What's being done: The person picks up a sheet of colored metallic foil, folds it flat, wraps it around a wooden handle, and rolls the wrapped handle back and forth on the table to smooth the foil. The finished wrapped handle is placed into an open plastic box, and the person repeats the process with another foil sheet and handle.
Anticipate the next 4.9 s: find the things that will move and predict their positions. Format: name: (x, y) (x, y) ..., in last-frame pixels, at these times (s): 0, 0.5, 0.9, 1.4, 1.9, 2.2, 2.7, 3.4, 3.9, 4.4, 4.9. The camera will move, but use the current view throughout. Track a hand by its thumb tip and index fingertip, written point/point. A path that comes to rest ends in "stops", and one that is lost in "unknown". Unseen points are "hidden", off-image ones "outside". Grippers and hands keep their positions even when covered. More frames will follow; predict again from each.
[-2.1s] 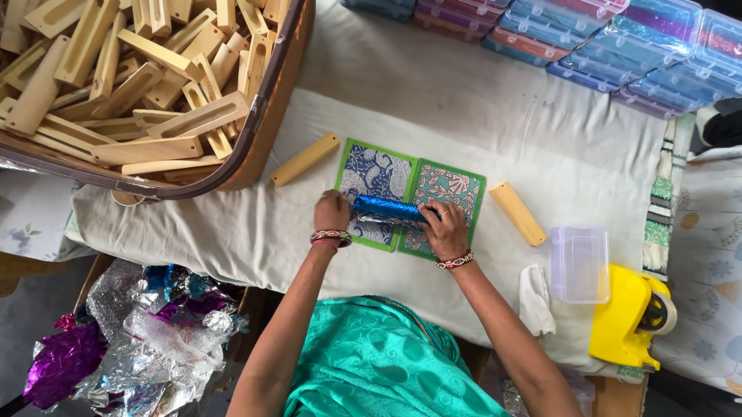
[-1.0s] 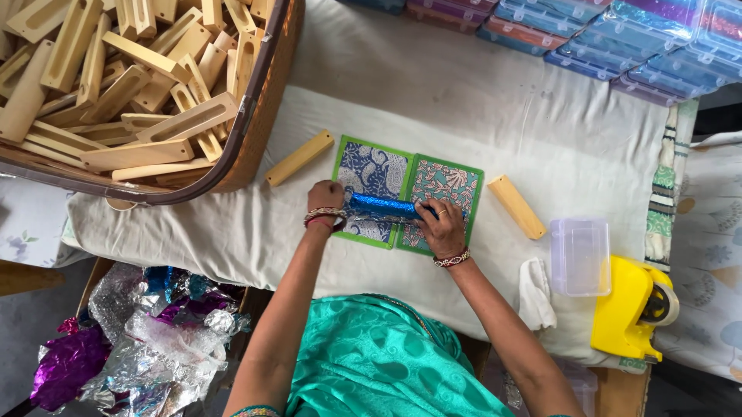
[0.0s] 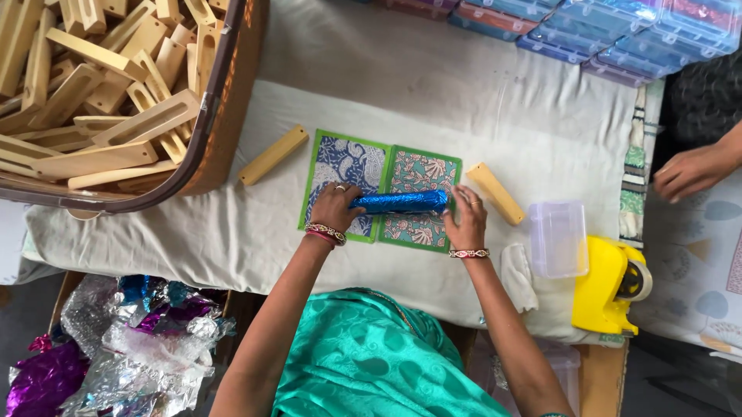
blue foil-wrapped handle: (398, 203) (383, 206) (392, 205) (387, 202) (387, 201) (382, 201) (381, 204) (402, 135) (405, 102) stops
left hand: (363, 211)/(359, 197) (365, 218)/(362, 196) (364, 217)/(362, 196) (367, 213)/(361, 194) (364, 214)/(362, 196) (357, 215)/(351, 189) (353, 212)/(350, 191) (346, 210)/(331, 177) (335, 207)/(331, 186) (366, 107)/(361, 93) (370, 96)/(368, 98)
right hand: (444, 212)/(448, 189) (391, 209)/(396, 179) (428, 204)/(438, 181) (420, 212)/(425, 202) (422, 211)/(427, 183) (418, 209)/(411, 187) (415, 215)/(413, 192) (434, 154)/(437, 135) (440, 118)/(439, 93) (440, 121)/(440, 100) (441, 121)/(440, 99)

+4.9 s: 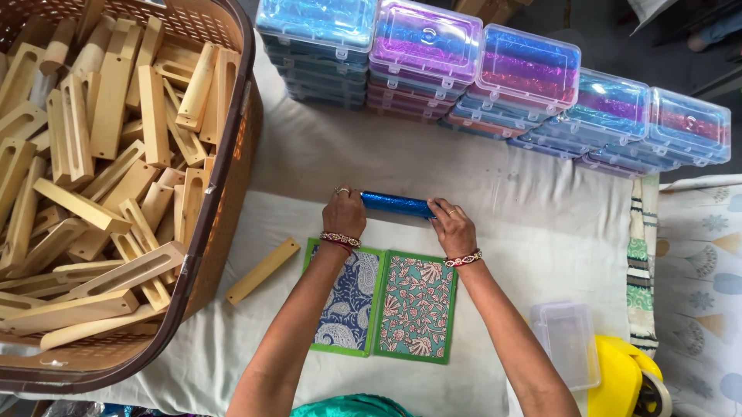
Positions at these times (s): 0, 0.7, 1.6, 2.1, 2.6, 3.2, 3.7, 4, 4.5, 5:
blue foil-wrapped handle: (397, 205) (396, 204) (391, 206) (394, 206) (395, 206) (401, 208) (406, 206) (405, 199) (398, 190) (402, 190)
clear plastic hinged box: (567, 344) (567, 344) (567, 344) (567, 344) (567, 344) (567, 344) (567, 344) (567, 344) (567, 344) (550, 316)
left hand: (359, 197)/(357, 199) (361, 190)/(355, 190) (331, 178)/(332, 169) (362, 201)/(364, 178) (337, 195)/(336, 191) (376, 210)/(379, 191) (378, 206)/(385, 188) (370, 200)/(364, 166) (334, 298)/(332, 274) (345, 306)/(343, 282)
right hand: (431, 219)/(429, 200) (430, 220)/(428, 200) (429, 222)/(427, 204) (432, 222)/(429, 203) (434, 220)/(432, 202) (434, 225)/(442, 193) (434, 217)/(437, 199) (439, 214)/(444, 190) (439, 226)/(450, 212) (520, 337)/(579, 306)

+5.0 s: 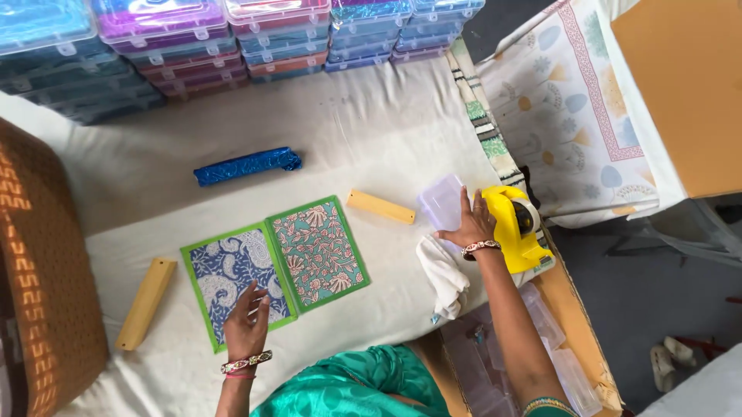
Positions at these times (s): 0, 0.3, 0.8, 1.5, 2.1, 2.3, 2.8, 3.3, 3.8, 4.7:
blue foil-wrapped handle: (246, 166) (246, 166) (246, 166) (246, 166) (246, 166) (246, 166) (246, 166) (246, 166) (251, 168) (280, 153)
clear plastic hinged box: (445, 206) (458, 199) (299, 278) (277, 272) (285, 274) (285, 274) (292, 269) (287, 273) (287, 273) (274, 255)
left hand: (264, 300)/(253, 281) (282, 304)/(268, 283) (291, 301)/(240, 238) (270, 283)/(234, 256) (279, 275)/(245, 261) (277, 273)/(254, 259) (285, 275)/(256, 261) (263, 272)/(226, 244) (246, 269)/(251, 260) (235, 247)/(237, 238)
right hand: (436, 237)/(466, 185) (445, 220)/(479, 174) (324, 301)/(295, 246) (330, 282)/(318, 239) (321, 269)/(318, 254) (322, 265)/(318, 254) (327, 247)/(329, 243) (317, 212)/(317, 215) (291, 150)/(289, 140) (310, 171)/(305, 150)

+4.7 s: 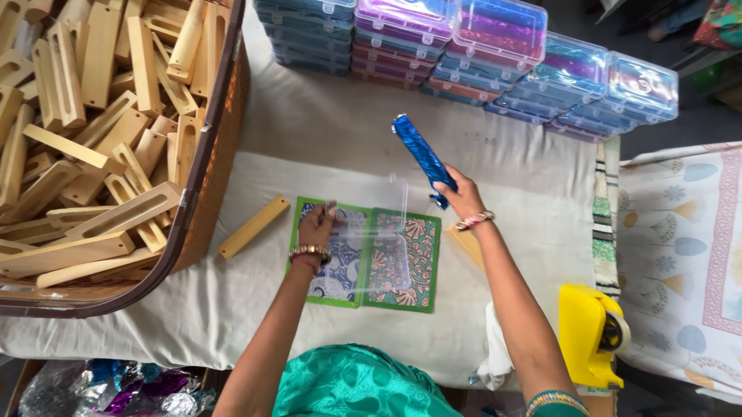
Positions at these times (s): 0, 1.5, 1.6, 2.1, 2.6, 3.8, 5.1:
blue foil-wrapped handle: (424, 158) (379, 246) (378, 247) (373, 244) (371, 241) (369, 238) (407, 165)
clear plastic hinged box: (366, 237) (372, 239) (373, 240) (371, 238) (369, 236) (370, 233) (406, 157)
left hand: (333, 211)/(336, 205) (340, 245)/(340, 225) (340, 245)/(340, 226) (337, 245)/(337, 225) (336, 247)/(333, 225) (328, 235)/(328, 221) (387, 190)/(378, 162)
right hand: (435, 184)/(437, 165) (402, 265)/(418, 242) (403, 268)/(419, 248) (405, 256)/(412, 249) (407, 254)/(410, 244) (405, 247)/(409, 242) (435, 184)/(448, 168)

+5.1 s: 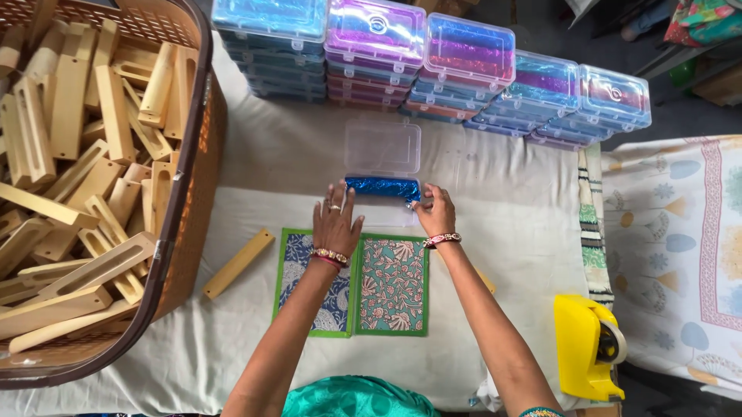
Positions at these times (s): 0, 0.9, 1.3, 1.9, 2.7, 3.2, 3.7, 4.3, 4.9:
wooden handle: (485, 280) (485, 280) (475, 272) (465, 268) (399, 270) (394, 257) stops
white cloth rag: (489, 388) (489, 388) (489, 388) (489, 388) (489, 388) (504, 367) (495, 415) outside outside
left hand: (364, 216)/(352, 188) (332, 269)/(329, 256) (283, 334)/(286, 324) (274, 356)/(277, 345) (274, 364)/(278, 351) (286, 352)/(289, 339) (209, 390)/(219, 378) (216, 392)/(211, 379) outside
right hand: (414, 203)/(426, 186) (473, 244)/(475, 242) (479, 279)/(490, 266) (465, 273)/(473, 253) (404, 278)/(405, 241) (491, 336)/(506, 320) (462, 302)/(485, 283) (413, 318)/(420, 305) (439, 322)/(446, 314)

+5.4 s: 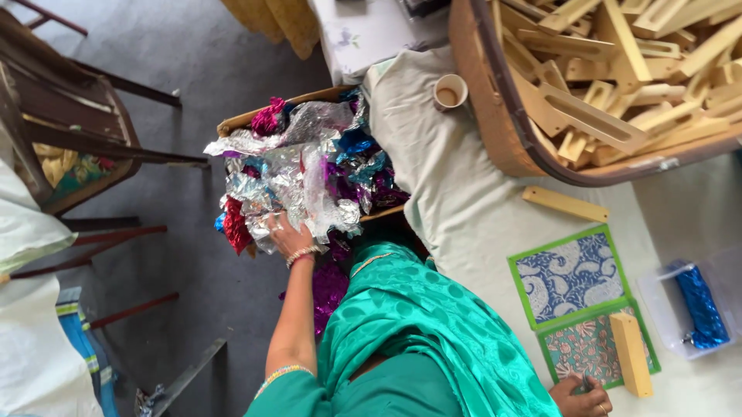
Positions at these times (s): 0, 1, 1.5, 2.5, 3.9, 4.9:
light blue and silver foil sheet: (278, 203) (336, 188) (338, 153) (388, 129) (510, 219) (579, 269)
left hand: (304, 223)/(285, 212) (388, 226)/(369, 194) (381, 228)/(379, 204) (315, 199)/(345, 202) (363, 185)/(344, 187) (476, 274)/(498, 256)
right hand: (575, 382)/(582, 385) (563, 367)/(573, 368) (337, 203)/(342, 162) (441, 172)/(443, 158) (501, 288)/(508, 280) (534, 288)/(550, 275)

